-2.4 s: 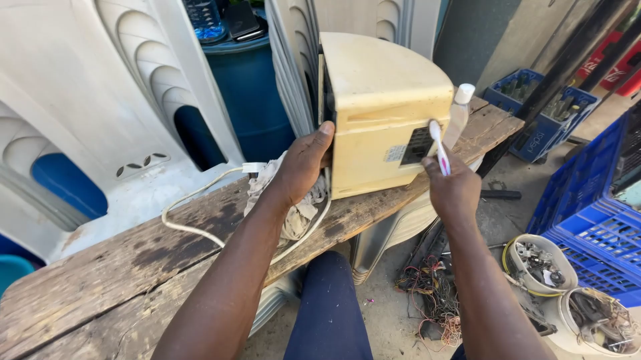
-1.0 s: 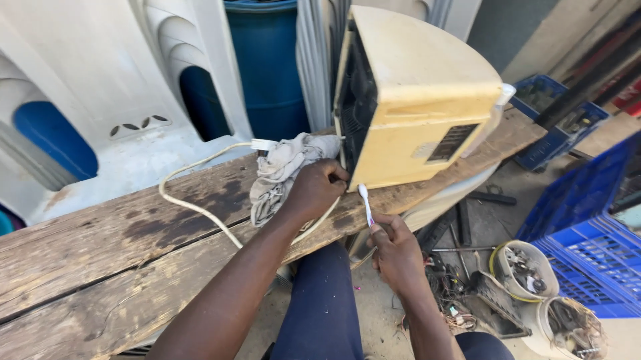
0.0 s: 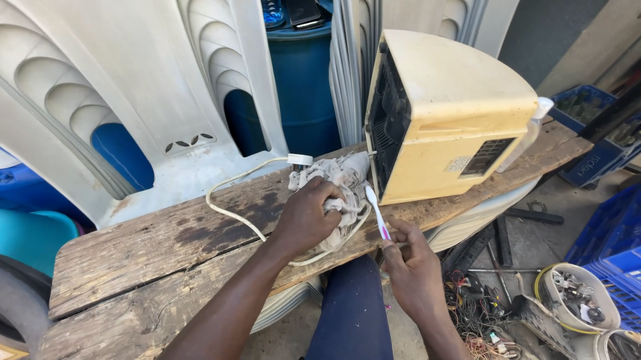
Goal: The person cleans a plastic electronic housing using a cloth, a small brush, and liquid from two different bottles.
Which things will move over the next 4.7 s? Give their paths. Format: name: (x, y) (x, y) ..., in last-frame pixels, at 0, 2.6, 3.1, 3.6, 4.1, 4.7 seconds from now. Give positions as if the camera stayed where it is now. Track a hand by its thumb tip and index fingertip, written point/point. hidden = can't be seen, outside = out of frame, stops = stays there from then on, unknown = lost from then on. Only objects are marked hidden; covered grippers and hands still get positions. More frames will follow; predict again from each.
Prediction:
white and pink toothbrush: (379, 216) (346, 202) (340, 204) (346, 206) (357, 209) (289, 241)
off-white cloth rag: (335, 192) hidden (292, 194) (299, 196) (323, 212) (244, 189)
right hand: (387, 242)/(389, 220) (333, 226)/(325, 202) (327, 230)/(321, 211) (332, 230)/(324, 213) (333, 228)/(334, 211) (293, 239)/(295, 221)

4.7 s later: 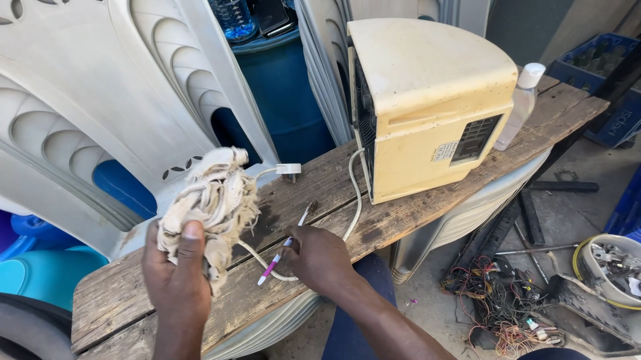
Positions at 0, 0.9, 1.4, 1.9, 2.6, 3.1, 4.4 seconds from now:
cream plastic hand dryer housing: (431, 108) (429, 108) (408, 122) (422, 105) (434, 102) (430, 99) (366, 113)
white and pink toothbrush: (282, 250) hidden hidden hidden hidden hidden (338, 224)
off-white cloth rag: (212, 210) (522, 79) (472, 63) (499, 115) (413, 185) (390, 202) (426, 266)
left hand: (199, 228)/(192, 213) (407, 15)/(449, 21) (405, 35)/(429, 31) (391, 46)/(431, 48) (390, 42)/(422, 58) (393, 46)/(423, 61) (301, 79)/(307, 89)
right hand: (285, 249)/(287, 229) (476, 112)/(500, 73) (421, 96)/(431, 62) (481, 138)/(504, 115) (408, 204)/(414, 194) (414, 207)/(422, 201) (452, 250)/(434, 203)

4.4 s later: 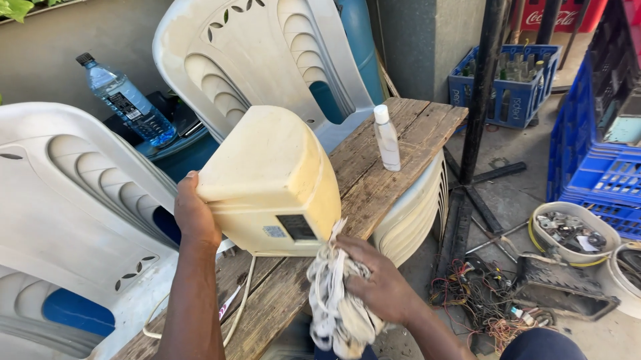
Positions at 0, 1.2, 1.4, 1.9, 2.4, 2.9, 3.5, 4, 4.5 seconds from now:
cream plastic hand dryer housing: (270, 180) (265, 179) (267, 183) (271, 179) (263, 173) (289, 180) (273, 220) (285, 208) (280, 205)
off-white cloth rag: (339, 298) (336, 207) (352, 237) (332, 290) (306, 308) (340, 263) (352, 283) (376, 204) (532, 163)
left hand: (193, 176)/(203, 181) (193, 179)/(213, 181) (195, 176)/(206, 178) (244, 115)/(250, 144) (209, 127)/(228, 140) (224, 156)/(239, 150) (201, 252)/(236, 233) (201, 243)/(233, 217) (200, 233)/(230, 210)
right hand: (353, 277)/(333, 241) (340, 221)/(342, 208) (362, 227)/(364, 216) (343, 251)/(337, 248) (326, 229)/(343, 214) (343, 205)/(356, 179) (349, 226)/(353, 213) (387, 163)/(386, 157) (544, 119)/(543, 112)

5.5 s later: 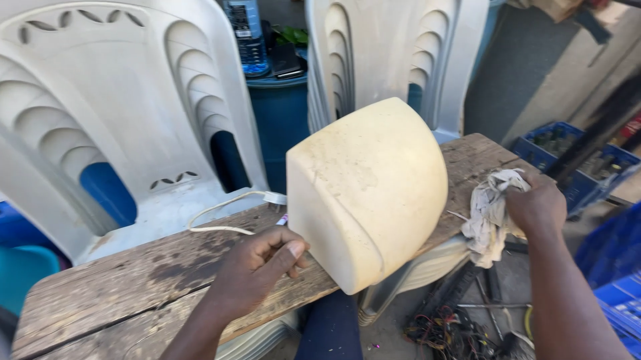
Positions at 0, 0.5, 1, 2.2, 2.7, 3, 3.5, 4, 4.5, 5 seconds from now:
cream plastic hand dryer housing: (366, 192) (366, 192) (366, 192) (366, 192) (365, 195) (364, 195) (365, 193) (366, 201) (368, 185) (384, 178)
small clear bottle with white cap: (457, 177) (448, 179) (558, 176) (476, 246) (415, 134) (404, 134) (406, 119) (405, 133) (439, 120) (563, 122)
left hand: (304, 242)/(312, 253) (353, 301)/(361, 314) (416, 330)/(417, 321) (421, 222)/(405, 180) (331, 219)/(292, 171) (329, 222)/(289, 175) (329, 223)/(287, 174) (328, 222)/(286, 175) (369, 260)/(294, 188) (365, 242)/(308, 168)
right hand: (511, 189)/(508, 172) (439, 178)/(446, 184) (557, 202)/(526, 198) (487, 270)/(496, 244) (432, 149)/(441, 115) (427, 138)/(436, 106) (425, 128)/(436, 100) (430, 129)/(443, 104) (456, 131)/(465, 111) (570, 147)/(559, 134)

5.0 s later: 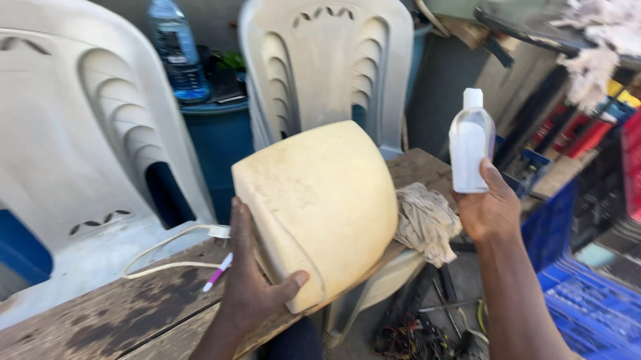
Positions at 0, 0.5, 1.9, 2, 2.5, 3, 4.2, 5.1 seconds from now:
cream plastic hand dryer housing: (319, 210) (321, 204) (321, 208) (333, 190) (331, 200) (310, 188) (333, 202) (321, 209)
off-white cloth rag: (426, 220) (426, 220) (298, 273) (300, 253) (294, 274) (315, 257) (320, 265) outside
small clear bottle with white cap: (471, 145) (437, 162) stops
left hand: (305, 279)/(239, 207) (299, 265)/(238, 195) (227, 159)/(262, 181) (229, 160)/(266, 183) (237, 154)/(264, 173) (242, 159)/(259, 182) (246, 163)/(265, 183) (249, 168)/(261, 181)
right hand: (481, 165)/(471, 153) (426, 179)/(440, 166) (267, 186)/(274, 175) (257, 162)/(270, 156) (263, 187)/(270, 174) (343, 162)/(346, 158) (271, 153)/(272, 139) (318, 297)/(316, 287)

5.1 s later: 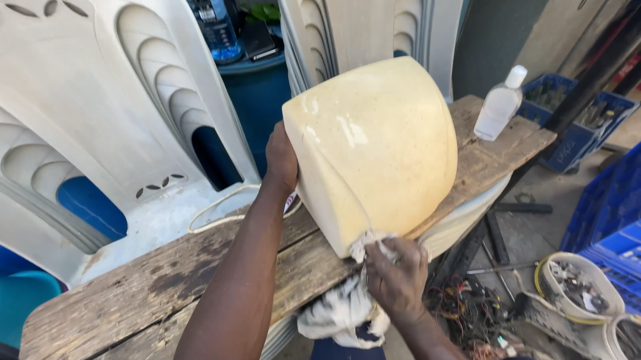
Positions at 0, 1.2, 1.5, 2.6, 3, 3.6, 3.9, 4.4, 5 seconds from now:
cream plastic hand dryer housing: (371, 155) (357, 147) (333, 138) (352, 163) (371, 137) (378, 134) (390, 139) (374, 141) (358, 152)
off-white cloth rag: (346, 300) (409, 282) (395, 223) (434, 198) (446, 184) (432, 197) (342, 225) (330, 282) (448, 274)
left hand: (294, 113)/(306, 127) (296, 127)/(314, 145) (293, 131)/(311, 148) (293, 123)/(312, 135) (294, 120)/(313, 132) (289, 117)/(305, 134) (293, 115)/(291, 136) (298, 119)/(311, 128) (300, 116)/(312, 128)
right hand: (371, 242)/(369, 232) (396, 201)/(403, 183) (430, 72)/(426, 65) (402, 61)/(413, 64) (326, 150)/(336, 147) (323, 147)/(325, 137) (298, 101)/(306, 115) (363, 238)/(364, 229) (522, 194)/(515, 194)

